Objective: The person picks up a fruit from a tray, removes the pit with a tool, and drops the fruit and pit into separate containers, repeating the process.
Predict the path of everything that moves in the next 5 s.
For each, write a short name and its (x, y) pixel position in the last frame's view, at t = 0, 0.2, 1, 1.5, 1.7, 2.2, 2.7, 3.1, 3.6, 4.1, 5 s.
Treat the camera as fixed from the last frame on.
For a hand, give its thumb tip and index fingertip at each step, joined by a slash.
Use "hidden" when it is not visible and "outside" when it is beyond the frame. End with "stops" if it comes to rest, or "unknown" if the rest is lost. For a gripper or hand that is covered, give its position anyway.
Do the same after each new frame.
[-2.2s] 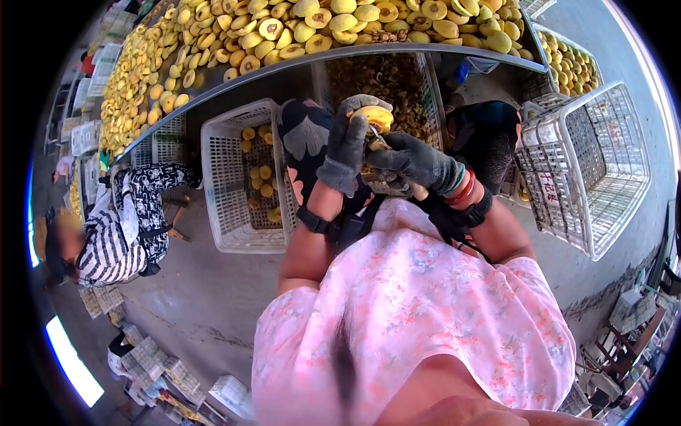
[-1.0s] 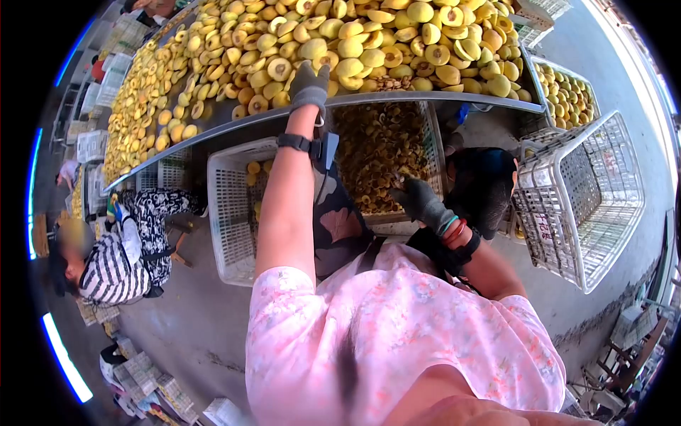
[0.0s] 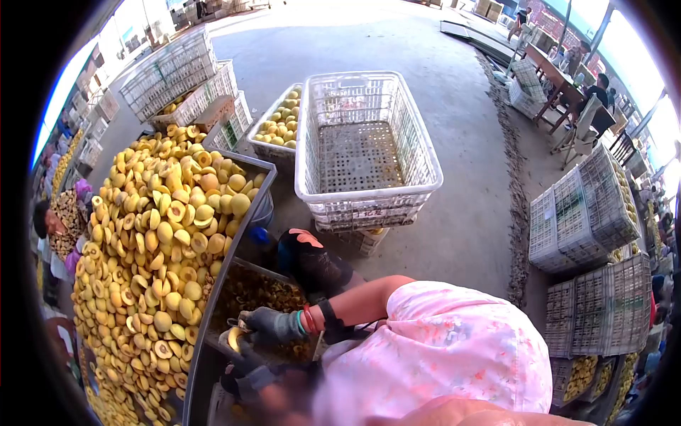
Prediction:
metal pitting tool with wooden handle: (246, 321) (246, 322) (252, 341) (253, 347) (255, 346) (257, 350) (261, 356) (263, 354) (266, 366) (255, 367) (256, 330)
yellow peach half: (234, 339) (240, 344) (236, 358) (236, 358) (236, 359) (237, 361) (241, 359) (242, 355) (245, 360) (220, 420) hidden
left hand: (238, 336)/(227, 331) (247, 341)/(235, 338) (223, 368)/(221, 349) (233, 370)/(227, 350) (238, 370)/(228, 350) (243, 370)/(228, 353) (242, 364)/(232, 351) (244, 360)/(234, 348) (242, 369)/(240, 349) (212, 424)/(212, 420) (182, 320)/(175, 317)
right hand: (252, 339)/(247, 327) (253, 340)/(247, 329) (260, 351)/(248, 340) (263, 361)/(254, 349) (264, 360)/(256, 351) (268, 362)/(257, 355) (274, 369)/(266, 367) (275, 367)/(265, 363) (277, 376)/(274, 375) (261, 375)/(251, 371) (264, 343)/(262, 334)

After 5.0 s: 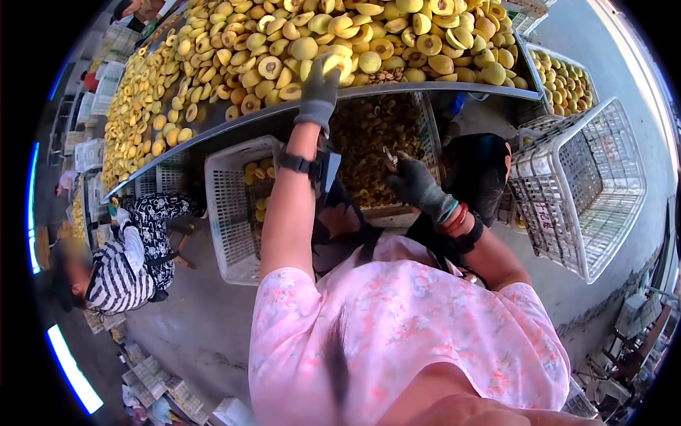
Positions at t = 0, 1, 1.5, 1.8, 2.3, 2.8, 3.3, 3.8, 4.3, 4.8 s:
metal pitting tool with wooden handle: (392, 161) (377, 186) (374, 201) (370, 192) (371, 179) (375, 163) (374, 163) (376, 171) (374, 179) (381, 161)
yellow peach half: (336, 66) (369, 168) (370, 175) (277, 162) hidden hidden hidden hidden hidden hidden
yellow peach half: (318, 90) (318, 90) (318, 90) (318, 90) (318, 90) (316, 82) (361, 147) (368, 157) (287, 154) hidden
left hand: (338, 69)/(332, 59) (358, 174)/(365, 151) (348, 170)/(373, 155) (254, 160)/(271, 147) (310, 90)/(290, 92) (325, 84)/(301, 82) (355, 152)/(350, 135) (361, 160)/(360, 142) (276, 151)/(271, 142) (311, 85)/(292, 71)
right hand: (383, 176)/(390, 168) (375, 208)/(370, 192) (367, 219)/(361, 213) (362, 210)/(360, 201) (367, 193)/(372, 183) (370, 180)/(377, 172) (366, 181)/(377, 168) (368, 194)/(374, 179) (366, 196)/(367, 185) (377, 175)/(383, 170)

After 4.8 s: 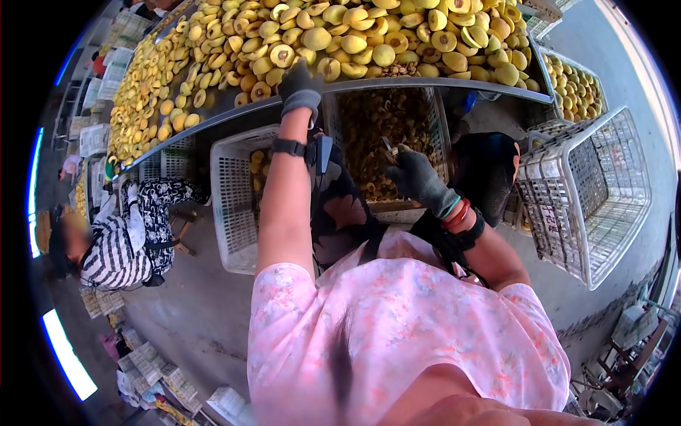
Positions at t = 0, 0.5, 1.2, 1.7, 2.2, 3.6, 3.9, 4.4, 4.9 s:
metal pitting tool with wooden handle: (392, 153) (390, 148) (394, 158) (394, 166) (395, 164) (379, 187) (378, 184) (376, 190) (360, 176)
yellow peach half: (329, 69) (334, 67) (374, 148) (381, 168) (385, 164) (379, 178) (380, 173) (378, 177) (288, 153)
left hand: (323, 74)/(304, 60) (339, 71)/(322, 63) (377, 137)/(371, 121) (367, 168)/(377, 131) (379, 167)/(383, 132) (350, 161)/(382, 147) (355, 154)/(384, 145) (365, 149)/(387, 156) (254, 143)/(285, 131)
right hand: (387, 167)/(393, 162) (385, 161)/(392, 156) (388, 171)/(400, 160) (384, 183)/(379, 166) (382, 186)/(380, 166) (374, 204)/(368, 192) (373, 201)/(371, 189) (373, 209)/(367, 204) (367, 189)/(368, 181)

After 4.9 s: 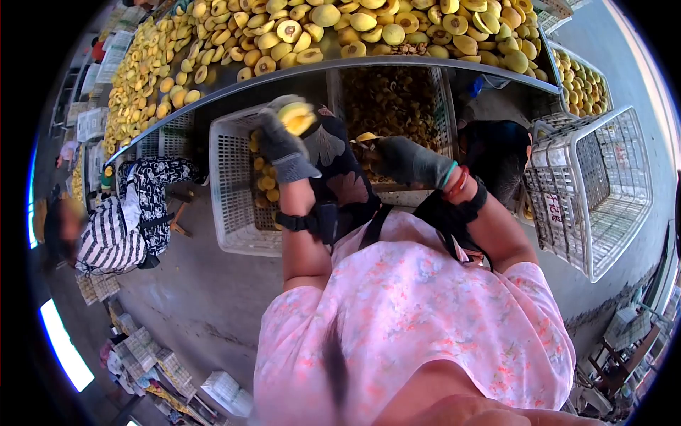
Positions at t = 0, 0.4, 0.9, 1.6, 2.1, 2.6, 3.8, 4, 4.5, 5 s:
metal pitting tool with wooden handle: (367, 150) (408, 107) (411, 128) (403, 119) (406, 132) (403, 136) (397, 135) (397, 134) (394, 137) (393, 140)
yellow peach half: (353, 50) (353, 50) (362, 44) (383, 100) (396, 121) (395, 119) (389, 126) stops
left hand: (259, 110)/(291, 100) (260, 88)/(245, 85) (371, 47)/(345, 42) (377, 99)/(379, 82) (385, 134)/(393, 99) (386, 121)/(390, 99) (383, 138)/(386, 102) (381, 133)/(385, 103) stops
right hand: (373, 164)/(375, 156) (406, 101)/(404, 113) (403, 140)/(402, 131) (399, 135)/(408, 115) (395, 150)/(401, 134) (391, 156)/(394, 133) (385, 155)/(390, 134) (385, 154)/(392, 133) (381, 157)/(386, 132) (385, 166)/(381, 142)

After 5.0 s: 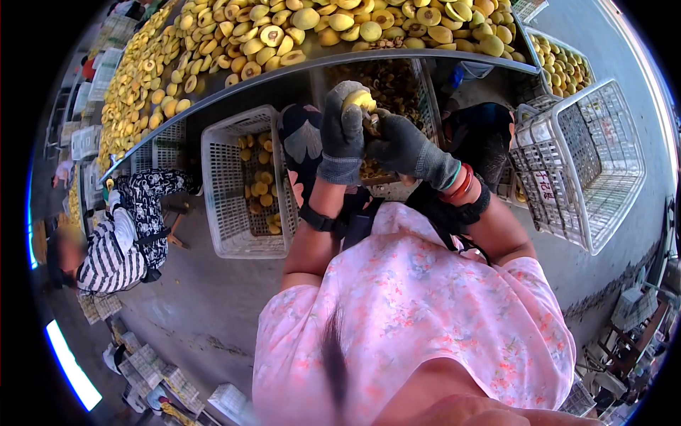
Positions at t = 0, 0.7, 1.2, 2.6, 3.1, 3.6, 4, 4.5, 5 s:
metal pitting tool with wooden handle: (371, 122) (369, 132) (378, 142) (374, 87) (384, 106) (391, 95) (399, 77) (391, 99) (381, 111)
yellow peach half: (359, 102) (365, 108) (379, 118) (222, 160) hidden hidden hidden hidden hidden
yellow peach half: (293, 59) (293, 59) (293, 59) (293, 59) (293, 59) (322, 42) (369, 81) (362, 91) (358, 91)
left hand: (354, 108)/(359, 89) (333, 91)/(370, 93) (363, 96)/(386, 105) (203, 157)/(212, 152) (287, 55)/(269, 63) (329, 44)/(312, 36) (376, 87)/(365, 74) (349, 85)/(359, 78) (351, 95)/(356, 79)
right hand: (365, 147)/(361, 125) (362, 157)/(354, 145) (371, 163)/(367, 157) (366, 104)/(372, 111) (378, 117)/(380, 119) (384, 107)/(387, 92) (385, 87)/(398, 65) (381, 114)/(388, 97) (371, 127)/(373, 111)

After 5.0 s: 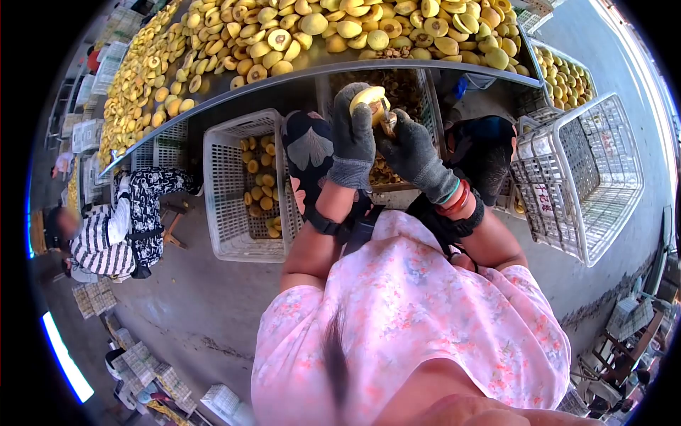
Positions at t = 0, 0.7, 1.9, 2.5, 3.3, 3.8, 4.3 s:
metal pitting tool with wooden handle: (388, 122) (382, 129) (392, 114) (397, 126) (409, 100) (408, 108) (389, 130)
yellow peach half: (368, 103) (372, 106) (231, 130) hidden hidden hidden hidden
yellow peach half: hidden hidden hidden hidden (380, 99) (372, 111) (374, 110)
left hand: (362, 107)/(366, 90) (369, 112)/(368, 92) (235, 116)/(220, 116) (302, 54)/(292, 46) (381, 109)/(370, 92) (373, 109)/(365, 96) (367, 113)/(366, 101)
right hand: (377, 138)/(380, 123) (372, 146)/(370, 129) (385, 126)/(383, 130) (389, 140)/(392, 141) (400, 103)/(393, 103) (396, 117)/(396, 108) (384, 146)/(390, 136)

